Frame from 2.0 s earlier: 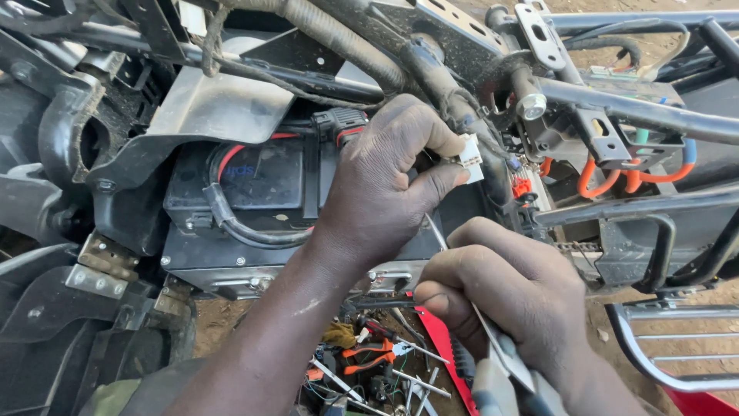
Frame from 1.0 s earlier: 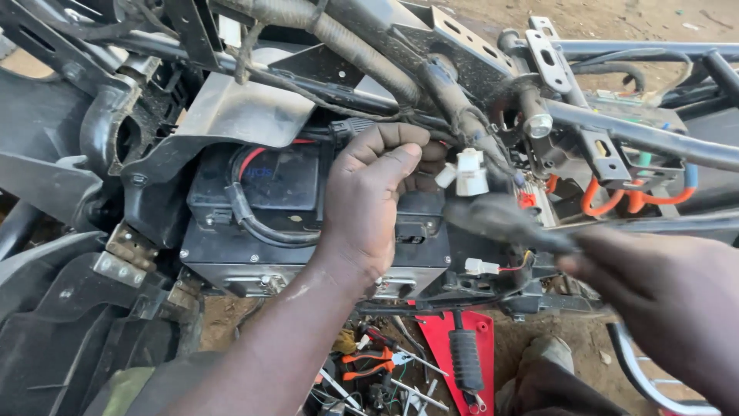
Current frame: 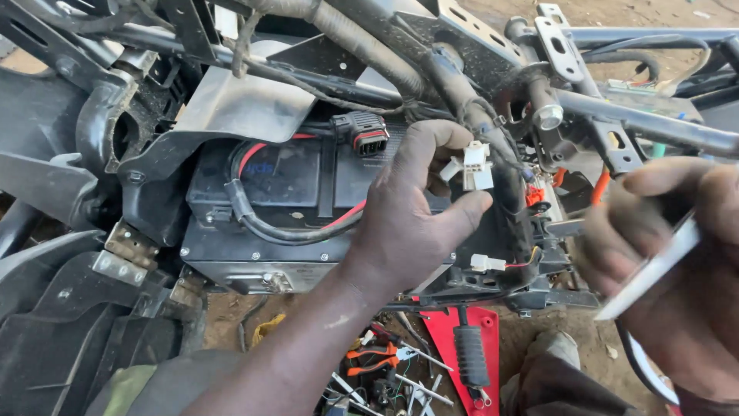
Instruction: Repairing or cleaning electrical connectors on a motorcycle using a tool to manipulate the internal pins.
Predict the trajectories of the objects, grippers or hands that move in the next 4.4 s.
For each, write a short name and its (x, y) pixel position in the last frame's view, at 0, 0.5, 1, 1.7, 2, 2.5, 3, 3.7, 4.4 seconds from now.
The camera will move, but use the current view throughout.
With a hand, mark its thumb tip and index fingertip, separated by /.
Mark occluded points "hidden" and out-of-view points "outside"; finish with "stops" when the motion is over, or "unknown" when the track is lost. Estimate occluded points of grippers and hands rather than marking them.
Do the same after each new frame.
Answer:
grey-handled scissors: (681, 243) (622, 204) (683, 213) (665, 234) (641, 235) (609, 234) (700, 233) (626, 250) (641, 243)
bunch of white wire connectors: (472, 168) (476, 170) (484, 164) (486, 161) (485, 161) (486, 158) (489, 159) stops
left hand: (482, 200)/(469, 147) (490, 189)/(491, 144) (491, 169)/(491, 144) (491, 167)/(502, 139) (493, 168)/(501, 138) (495, 163)/(500, 139) (496, 171)/(503, 136) stops
right hand: (715, 192)/(635, 196) (564, 230)/(562, 207) (580, 212)/(606, 175) (570, 191)/(577, 173) (550, 189)/(555, 165) (526, 181)/(528, 168) (589, 179)/(593, 160) (537, 186)/(548, 184) (544, 193)/(552, 184)

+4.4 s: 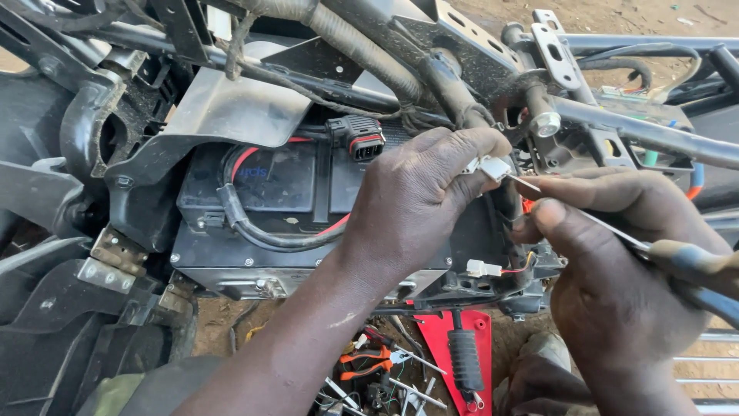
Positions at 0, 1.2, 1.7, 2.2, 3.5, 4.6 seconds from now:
grey-handled scissors: (642, 250) (690, 225) (642, 257) (608, 257) (557, 259) (623, 254)
right hand: (544, 198)/(552, 188) (606, 182)/(605, 167) (532, 200)/(551, 193) (520, 199)/(527, 190) (510, 189)/(512, 192) (519, 186)/(527, 183)

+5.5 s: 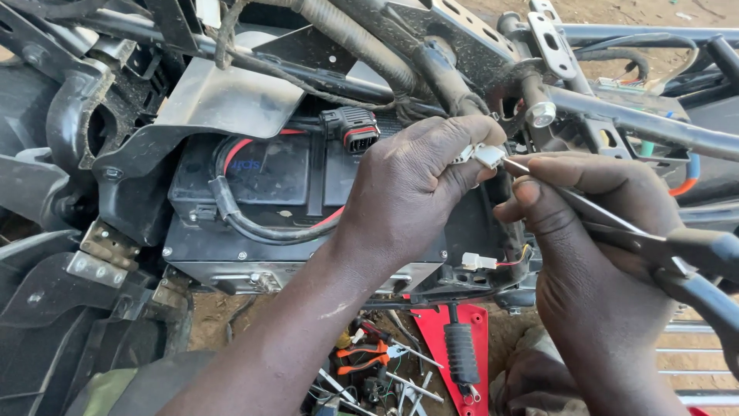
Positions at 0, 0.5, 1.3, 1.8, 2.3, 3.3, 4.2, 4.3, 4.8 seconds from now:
grey-handled scissors: (639, 242) (625, 263) (634, 241) (638, 253) (631, 245) (626, 252) (626, 258) (620, 259) (601, 279)
right hand: (521, 178)/(540, 174) (551, 171)/(553, 171) (521, 177)/(537, 172) (529, 183)/(542, 176) (514, 178)/(525, 174) (513, 184)/(522, 178) (520, 198)/(528, 194) (513, 199)/(523, 194) (500, 203)/(517, 199)

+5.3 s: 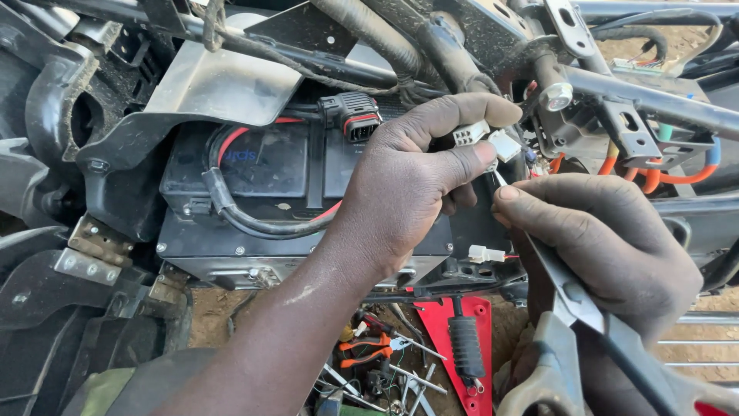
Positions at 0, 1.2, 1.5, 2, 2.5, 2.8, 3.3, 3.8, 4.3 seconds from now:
grey-handled scissors: (574, 295) (595, 272) (654, 269) (624, 263) (600, 271) (588, 265) (704, 262) (619, 265) (659, 233)
right hand: (504, 209)/(499, 198) (499, 196)/(514, 178) (509, 216)/(525, 198) (523, 190)/(540, 190) (507, 198)/(535, 189) (502, 193)/(523, 191) (555, 223)/(573, 208) (516, 192)/(536, 184) (521, 203)/(537, 193)

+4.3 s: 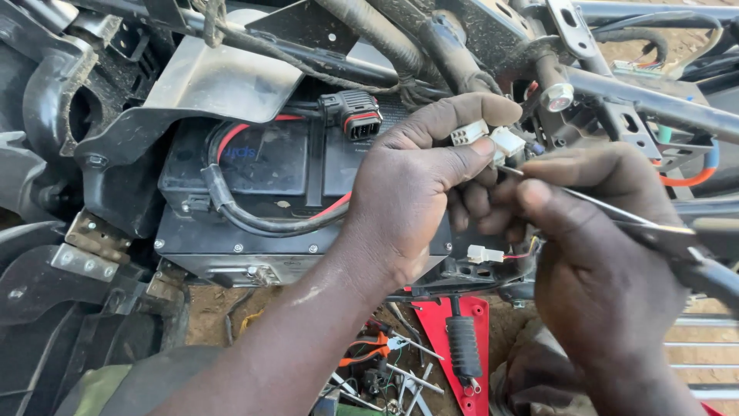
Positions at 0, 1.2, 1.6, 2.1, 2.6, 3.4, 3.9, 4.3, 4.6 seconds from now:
grey-handled scissors: (658, 235) (706, 267) (634, 258) (711, 236) (623, 260) (474, 296) (499, 292) (533, 286) (634, 286)
bunch of white wire connectors: (490, 140) (487, 142) (489, 141) (490, 142) (489, 143) (478, 144) (476, 147) (477, 144) (480, 140)
left hand: (491, 146)/(514, 113) (488, 148)/(511, 115) (489, 146)/(514, 116) (490, 148)/(513, 118) (489, 145)/(512, 117) (476, 152)/(496, 116) (473, 156)/(487, 118) (479, 154)/(492, 119) (480, 147)/(495, 116)
right hand: (520, 203)/(536, 193) (529, 213)/(544, 206) (521, 187)/(546, 182) (546, 206)/(571, 200) (512, 190)/(540, 185) (455, 202)/(470, 179) (478, 200)/(480, 192) (475, 207)/(481, 185) (512, 209)/(536, 203)

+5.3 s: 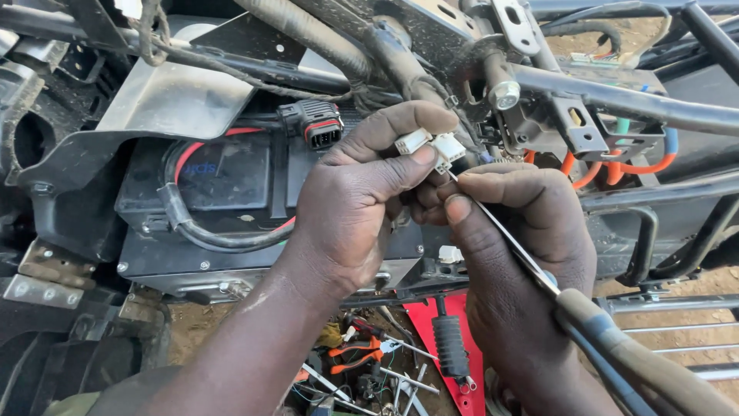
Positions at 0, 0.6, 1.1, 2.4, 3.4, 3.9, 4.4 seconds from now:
grey-handled scissors: (547, 282) (482, 284) (569, 277) (564, 245) (573, 267) (611, 248) (597, 260)
right hand: (457, 202)/(476, 190) (442, 200)/(442, 189) (461, 206)/(480, 197) (463, 196)/(484, 193) (469, 201)/(500, 197) (496, 178)/(525, 179) (478, 191)/(505, 189)

